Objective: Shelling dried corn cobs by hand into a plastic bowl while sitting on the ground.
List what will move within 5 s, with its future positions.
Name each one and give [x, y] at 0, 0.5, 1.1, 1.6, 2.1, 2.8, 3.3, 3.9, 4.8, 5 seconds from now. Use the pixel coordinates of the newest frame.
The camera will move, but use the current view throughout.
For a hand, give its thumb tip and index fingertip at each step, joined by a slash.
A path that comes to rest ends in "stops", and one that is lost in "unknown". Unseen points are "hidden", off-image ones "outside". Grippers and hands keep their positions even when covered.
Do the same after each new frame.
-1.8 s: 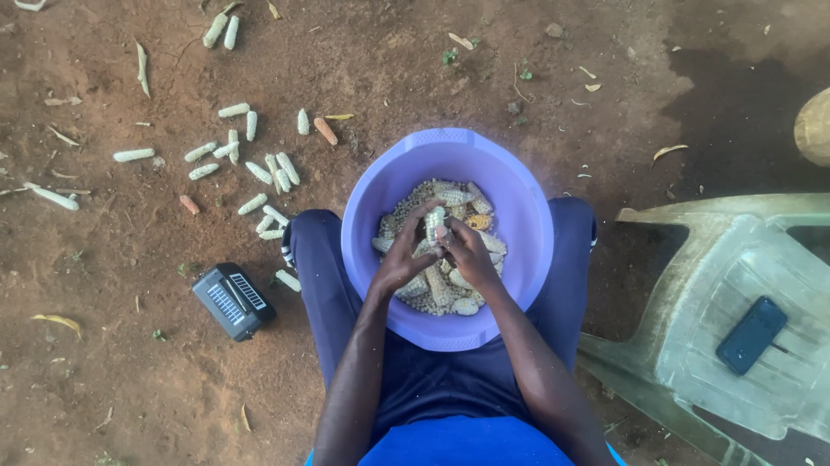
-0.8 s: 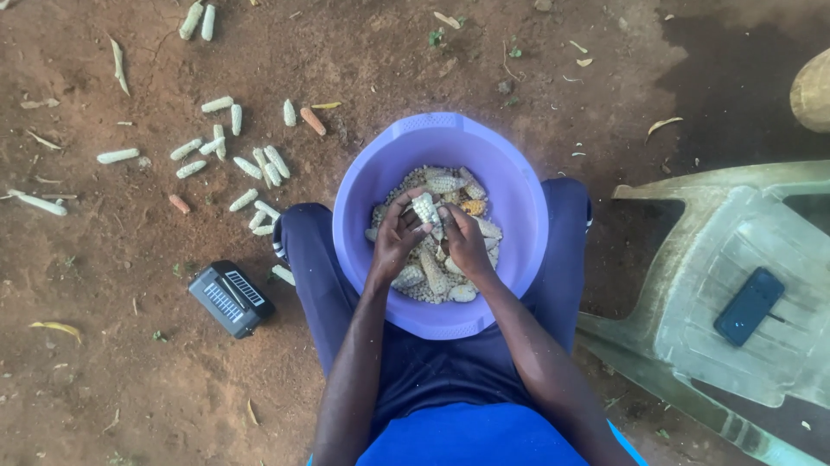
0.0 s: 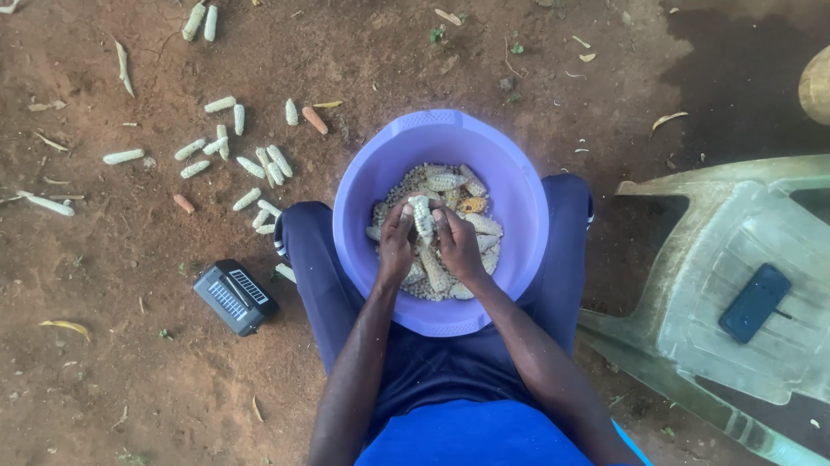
white dried corn cob: [423, 217] [427, 221] [429, 226] [437, 227] [440, 221] [438, 214] [442, 221] [432, 212] stops
left hand: [410, 206]/[422, 191] [414, 207]/[432, 193] [421, 208]/[436, 195] [430, 214]/[443, 200] [436, 216]/[445, 203] [445, 219]/[441, 193] [453, 252]/[440, 201] [447, 240]/[427, 190] [438, 231]/[413, 187] [440, 232]/[417, 187]
right hand: [440, 212]/[428, 204] [437, 212]/[422, 217] [442, 214]/[429, 223] [449, 206]/[433, 200] [450, 202]/[429, 204] [441, 197]/[430, 192] [453, 196]/[437, 211] [435, 204]/[429, 201] [437, 204]/[425, 200] [443, 200]/[429, 200]

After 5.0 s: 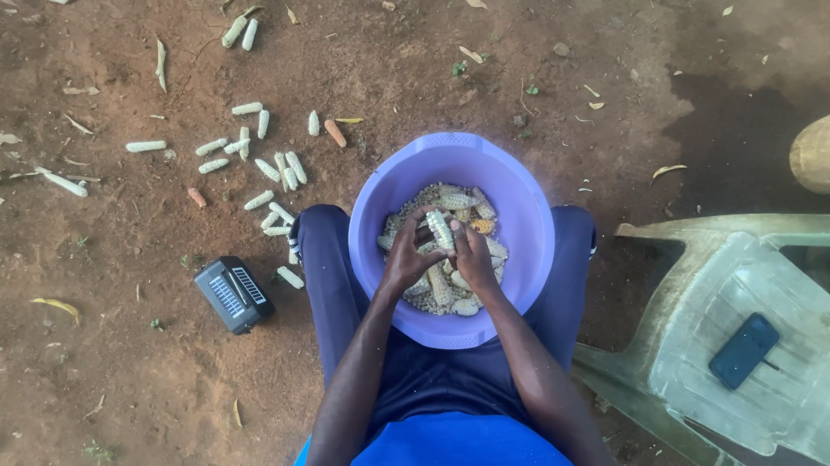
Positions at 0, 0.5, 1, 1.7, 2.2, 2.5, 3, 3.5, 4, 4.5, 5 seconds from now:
left hand: [452, 253]/[434, 208] [458, 260]/[447, 213] [453, 263]/[447, 215] [453, 261]/[450, 215] [455, 267]/[461, 219] [456, 266]/[456, 219] [457, 263]/[453, 220] [457, 262]/[452, 223] [448, 253]/[437, 212] [425, 232]/[426, 216] [433, 222]/[440, 206]
right hand: [457, 223]/[442, 222] [455, 224]/[450, 217] [451, 234]/[448, 221] [454, 222]/[450, 215] [466, 224]/[452, 217] [461, 224]/[460, 216] [460, 220]/[451, 212] [465, 224]/[449, 226] [440, 234]/[439, 227] [439, 241]/[432, 224] [453, 222]/[440, 217]

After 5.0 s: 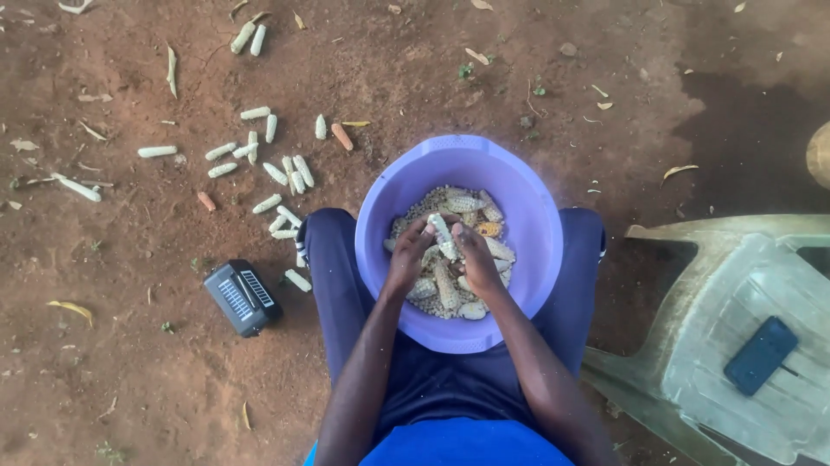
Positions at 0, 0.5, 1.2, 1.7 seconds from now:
left hand: [436, 224]/[444, 208] [436, 230]/[436, 214] [437, 229]/[440, 216] [429, 227]/[440, 231]
right hand: [457, 224]/[445, 219] [456, 233]/[444, 226] [449, 234]/[441, 243] [444, 239]/[437, 227]

